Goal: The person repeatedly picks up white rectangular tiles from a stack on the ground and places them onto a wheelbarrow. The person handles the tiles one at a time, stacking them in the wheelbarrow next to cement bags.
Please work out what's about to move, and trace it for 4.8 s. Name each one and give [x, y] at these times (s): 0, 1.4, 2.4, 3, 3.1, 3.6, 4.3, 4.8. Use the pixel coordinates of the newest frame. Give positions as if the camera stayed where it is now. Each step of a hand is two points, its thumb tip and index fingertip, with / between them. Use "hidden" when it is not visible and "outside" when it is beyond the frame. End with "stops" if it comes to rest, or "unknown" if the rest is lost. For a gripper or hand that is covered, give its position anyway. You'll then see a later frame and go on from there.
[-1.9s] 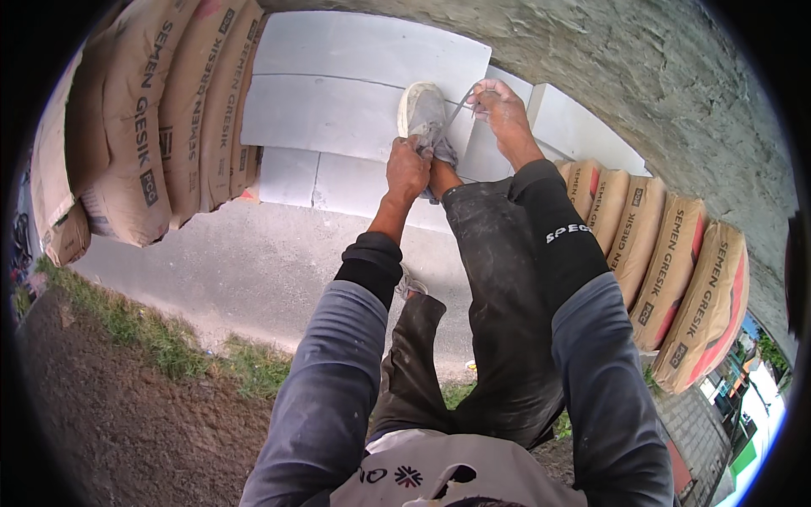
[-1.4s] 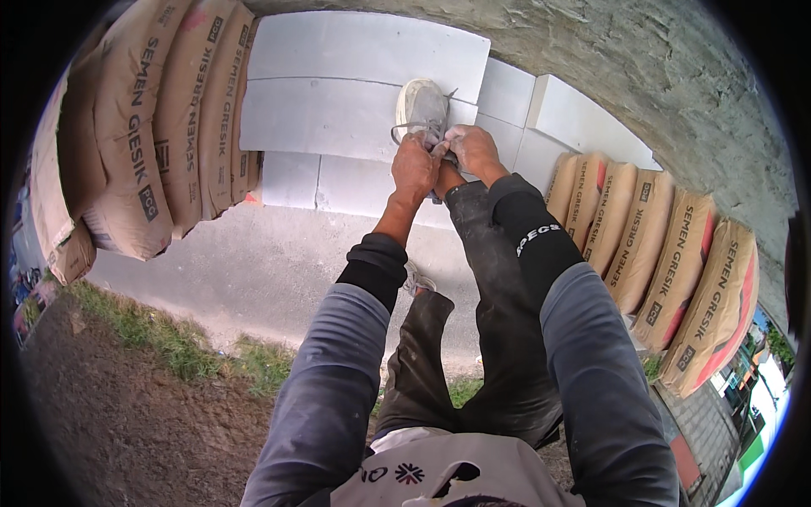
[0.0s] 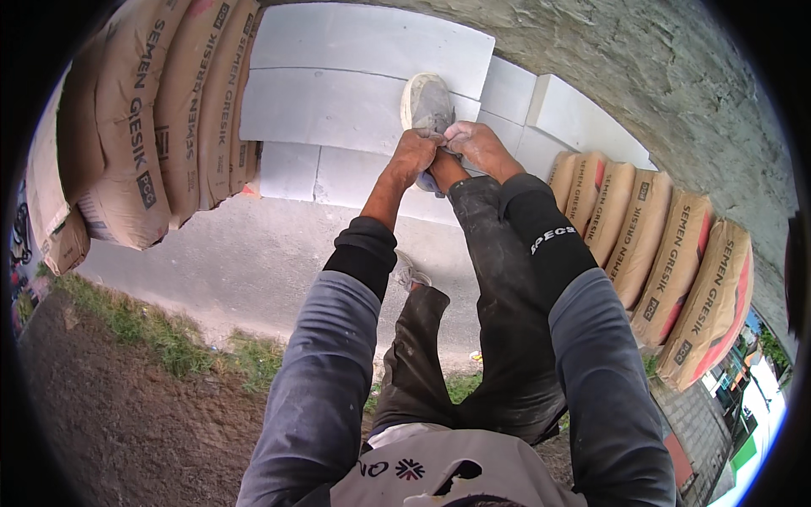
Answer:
left hand: [444, 138]/[448, 143] [455, 136]/[447, 135] [441, 97]/[422, 92] [440, 136]/[437, 138] stops
right hand: [447, 147]/[444, 138] [451, 122]/[451, 132] [435, 149]/[437, 138] [443, 149]/[445, 151] [445, 149]/[446, 149] [450, 139]/[448, 135] [447, 141]/[449, 144] [452, 146]/[455, 152]

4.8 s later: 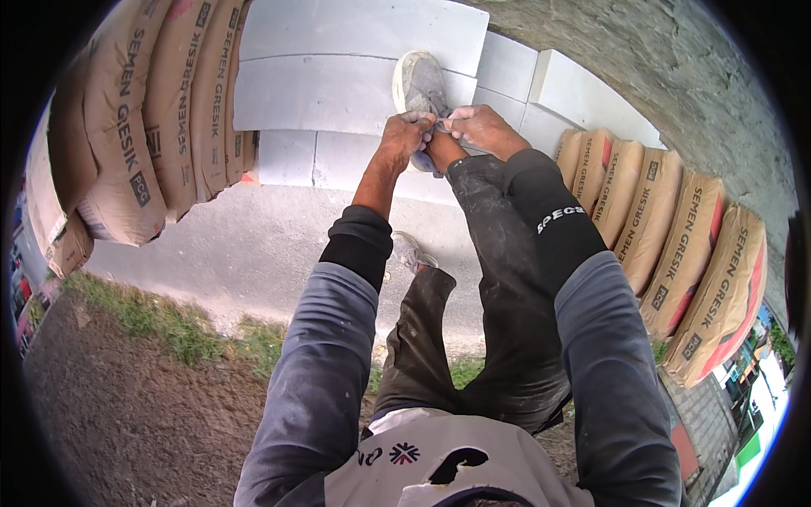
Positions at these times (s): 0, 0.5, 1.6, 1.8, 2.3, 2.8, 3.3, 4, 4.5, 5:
long white rectangular block: [352, 95] [352, 95] [352, 95] [352, 95] [352, 95] [359, 95] [365, 116] [404, 174] [490, 321] [553, 374]
left hand: [431, 115]/[434, 121] [401, 133]/[395, 134] [365, 335]/[369, 336] [370, 344]/[374, 344] [361, 313]/[365, 312] [366, 291]/[370, 290] [367, 223]/[367, 224] [318, 143]/[314, 143] [443, 270]/[427, 263] [581, 344]/[563, 323]
right hand: [446, 123]/[450, 130] [466, 123]/[470, 117] [476, 194]/[481, 192] [454, 139]/[465, 139] [459, 103]/[465, 114] [466, 112]/[472, 121] [450, 140]/[457, 142] [502, 221]/[494, 226] [544, 386]/[526, 382] [542, 434]/[530, 424]

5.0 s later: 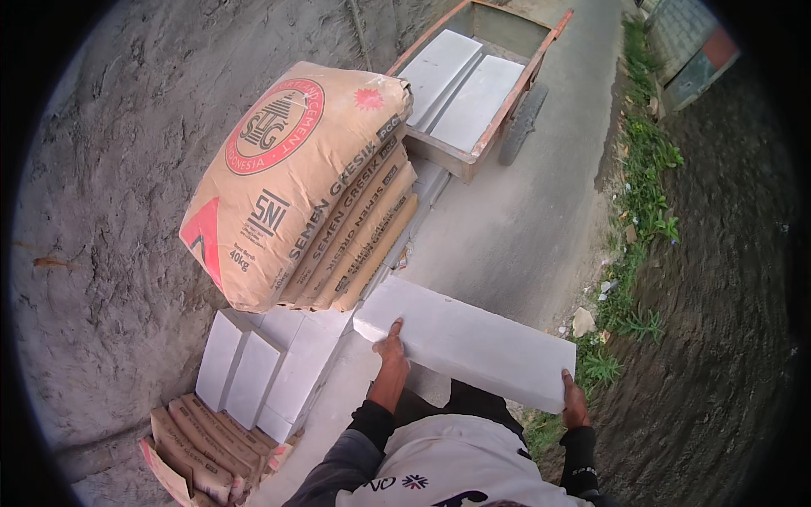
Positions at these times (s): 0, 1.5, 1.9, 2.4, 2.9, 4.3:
long white rectangular block: [466, 342] [499, 77] [484, 76] [480, 83] [481, 88] [475, 103]
left hand: [402, 319]/[388, 328] [461, 127]/[459, 141] [455, 125]/[456, 139] [466, 133]/[467, 143] [476, 125]/[477, 135] [520, 399]/[520, 394]
right hand: [568, 371]/[556, 377] [541, 43]/[546, 55] [513, 35]/[517, 46] [507, 44]/[511, 53] [510, 53]/[511, 61] [437, 267]/[428, 263]

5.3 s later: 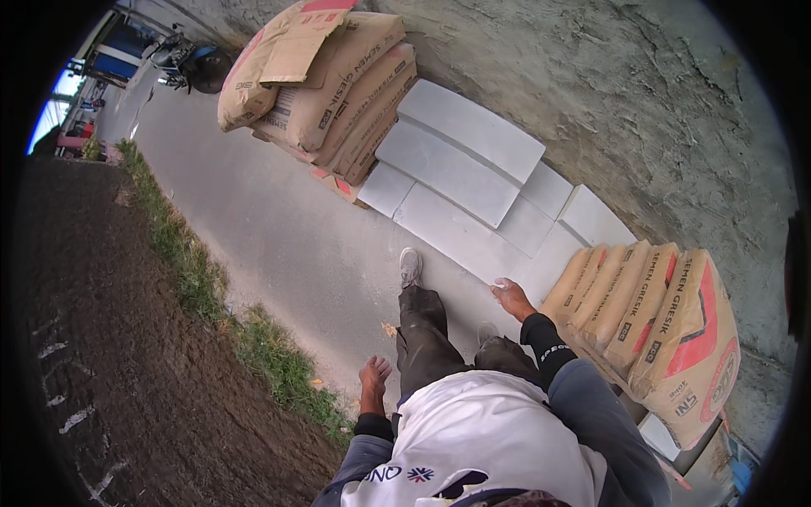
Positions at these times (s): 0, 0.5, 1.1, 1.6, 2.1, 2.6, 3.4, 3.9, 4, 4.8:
larger broken white block piece: [466, 186] [466, 186] [466, 185] [458, 204] [457, 209] [469, 206] [469, 205] [466, 209] [468, 210] [477, 202]
smaller broken white block piece: [402, 147] [402, 147] [402, 147] [402, 147] [402, 147] [402, 147] [407, 160] stops
left hand: [373, 356]/[375, 356] [366, 225]/[367, 233] [393, 164]/[379, 157] [402, 172]/[393, 185] [421, 178]/[417, 192] [431, 178]/[415, 171] [412, 180]/[409, 161] [454, 208]/[454, 221] [452, 210]/[452, 222] [404, 152]/[387, 137]
right hand: [492, 288]/[497, 281] [494, 275]/[500, 281] [502, 216]/[512, 229] [482, 239]/[485, 251] [494, 236]/[508, 242] [495, 217]/[515, 218] [495, 213]/[512, 220] [491, 196]/[505, 205] [487, 200]/[504, 208] [488, 244]/[507, 230]

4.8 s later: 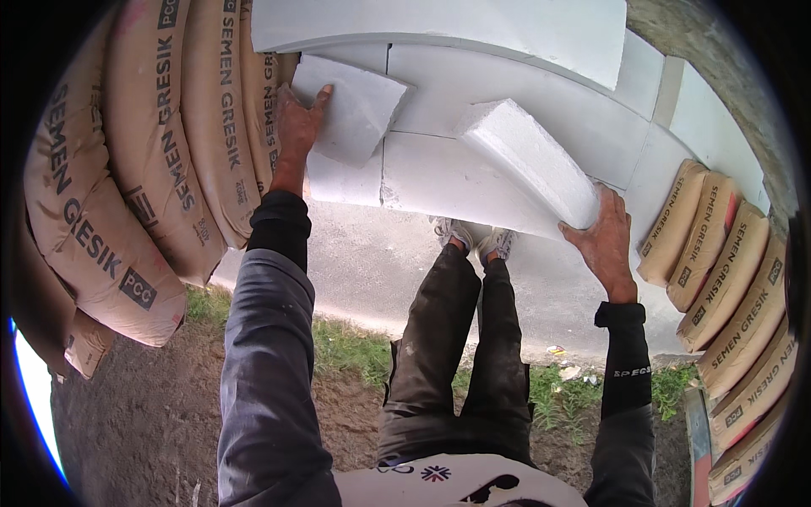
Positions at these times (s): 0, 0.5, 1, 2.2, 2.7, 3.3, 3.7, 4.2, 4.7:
larger broken white block piece: [532, 162] [551, 181] [553, 185] [559, 188] [560, 192] [566, 260] [553, 379] [535, 418] [595, 428]
smaller broken white block piece: [350, 108] [381, 138] [387, 139] [431, 200] [437, 221] [393, 262] [340, 306] [459, 354] [614, 370]
left hand: [332, 92]/[288, 87] [374, 145]/[317, 125] [389, 135]/[369, 92] [425, 203]/[398, 153] [430, 231]/[398, 189] [381, 285]/[362, 250] [341, 319]/[311, 280] [443, 365]/[433, 335] [598, 381]/[621, 355]
right hand: [568, 227]/[597, 187] [587, 240]/[609, 198] [585, 240]/[605, 194] [581, 235]/[603, 191] [580, 233]/[601, 191] [564, 287]/[584, 267] [533, 397]/[556, 396] [515, 428]/[528, 428] [582, 438]/[587, 436]

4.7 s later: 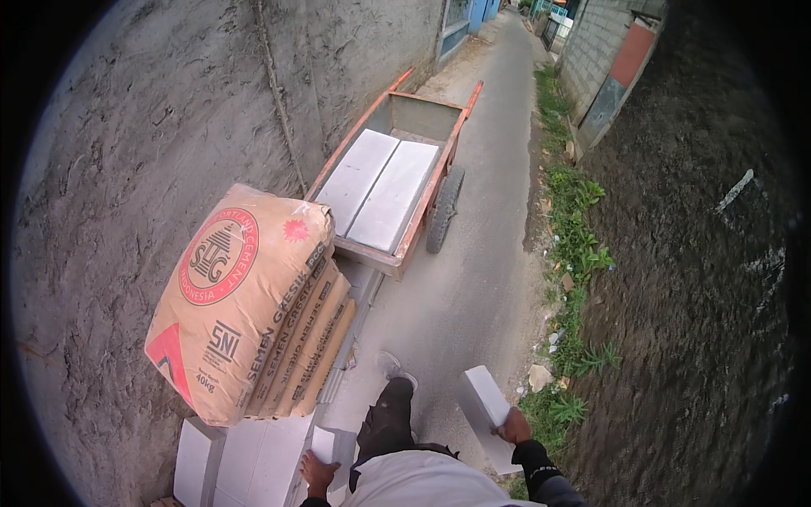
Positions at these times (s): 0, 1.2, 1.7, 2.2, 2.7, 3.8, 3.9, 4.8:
larger broken white block piece: [490, 416] [390, 162] [378, 161] [367, 167] [374, 172] [376, 171] [378, 170] [375, 178]
smaller broken white block piece: [331, 455] [391, 373] [427, 325] [404, 282] [383, 236] [320, 217] [321, 218] [333, 222]
left hand: [341, 466]/[311, 454] [404, 373]/[382, 394] [445, 319]/[426, 346] [425, 283]/[397, 302] [402, 237]/[370, 246] [308, 205]/[283, 212] [307, 210]/[282, 224] [329, 223]/[304, 246]
right hand: [495, 434]/[512, 416] [410, 159]/[394, 150] [388, 143]/[369, 145] [363, 156]/[354, 151] [389, 144]/[397, 136] [389, 147]/[401, 136] [390, 146]/[402, 136] [386, 149]/[392, 144]

